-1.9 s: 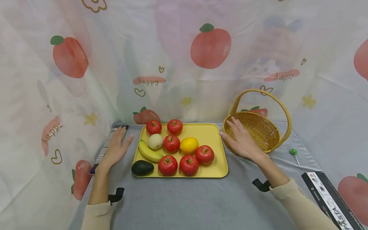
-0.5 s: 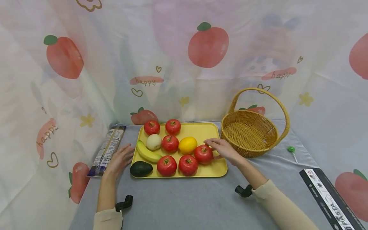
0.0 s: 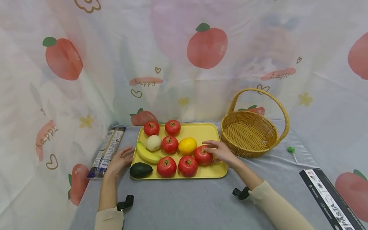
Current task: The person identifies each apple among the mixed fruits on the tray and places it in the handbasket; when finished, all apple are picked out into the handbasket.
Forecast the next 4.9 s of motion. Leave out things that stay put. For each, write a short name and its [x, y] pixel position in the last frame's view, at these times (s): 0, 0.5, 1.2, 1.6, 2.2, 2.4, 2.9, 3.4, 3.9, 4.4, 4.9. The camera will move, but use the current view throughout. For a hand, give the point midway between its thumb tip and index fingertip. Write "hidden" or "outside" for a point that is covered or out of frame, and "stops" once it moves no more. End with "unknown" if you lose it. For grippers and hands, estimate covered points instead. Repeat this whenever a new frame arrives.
red apple: [203, 155] [204, 154] [208, 143] [213, 135] [220, 127] [224, 125] [229, 123] [231, 125] stops
right hand: [210, 146] [212, 145] [216, 135] [222, 127] [229, 119] [232, 117] [238, 115] [240, 118] [241, 120] [242, 114] [233, 114]

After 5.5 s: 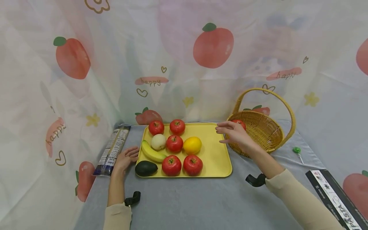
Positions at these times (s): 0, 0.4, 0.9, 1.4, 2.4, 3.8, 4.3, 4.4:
red apple: [193, 165] [193, 165] [193, 165] [193, 165] [193, 164] [209, 144] [219, 138] [222, 136]
right hand: [224, 127] [213, 139] [204, 152] [201, 158] [201, 157] [218, 138] [228, 131] [231, 130]

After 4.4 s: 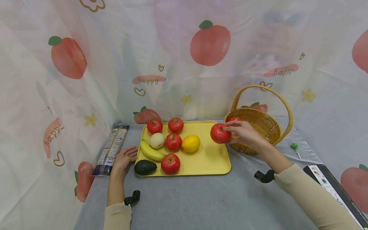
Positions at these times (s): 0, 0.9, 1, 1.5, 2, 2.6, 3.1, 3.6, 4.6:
red apple: [221, 134] [243, 127] [244, 128] [240, 131] [236, 129] stops
right hand: [229, 127] [251, 121] [251, 122] [246, 126] [243, 125] [246, 126] [249, 126] [243, 117] [205, 130]

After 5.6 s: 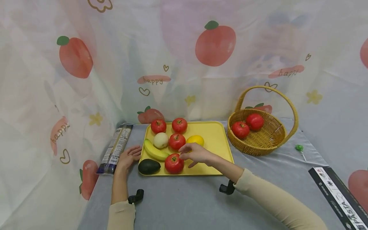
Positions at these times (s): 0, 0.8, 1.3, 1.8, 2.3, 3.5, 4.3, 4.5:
red apple: [174, 164] [174, 164] [174, 164] [174, 164] [174, 163] [187, 147] [211, 133] [217, 131]
right hand: [186, 154] [182, 156] [182, 157] [183, 157] [182, 155] [197, 140] [221, 126] [226, 125]

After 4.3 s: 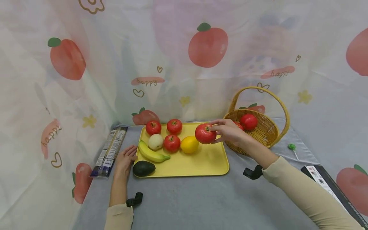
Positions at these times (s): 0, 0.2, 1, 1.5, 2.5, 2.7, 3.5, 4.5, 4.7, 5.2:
red apple: [205, 134] [211, 131] [229, 129] [235, 130] [237, 133] [237, 133] [233, 132] stops
right hand: [215, 127] [220, 125] [237, 123] [244, 123] [245, 128] [243, 128] [244, 128] [241, 121] [233, 122] [219, 123]

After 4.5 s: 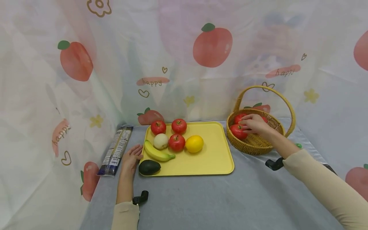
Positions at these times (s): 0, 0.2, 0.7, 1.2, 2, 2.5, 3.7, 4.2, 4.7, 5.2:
right hand: [245, 120] [238, 121] [224, 123] [212, 126] [194, 129] [188, 132] [182, 133] stops

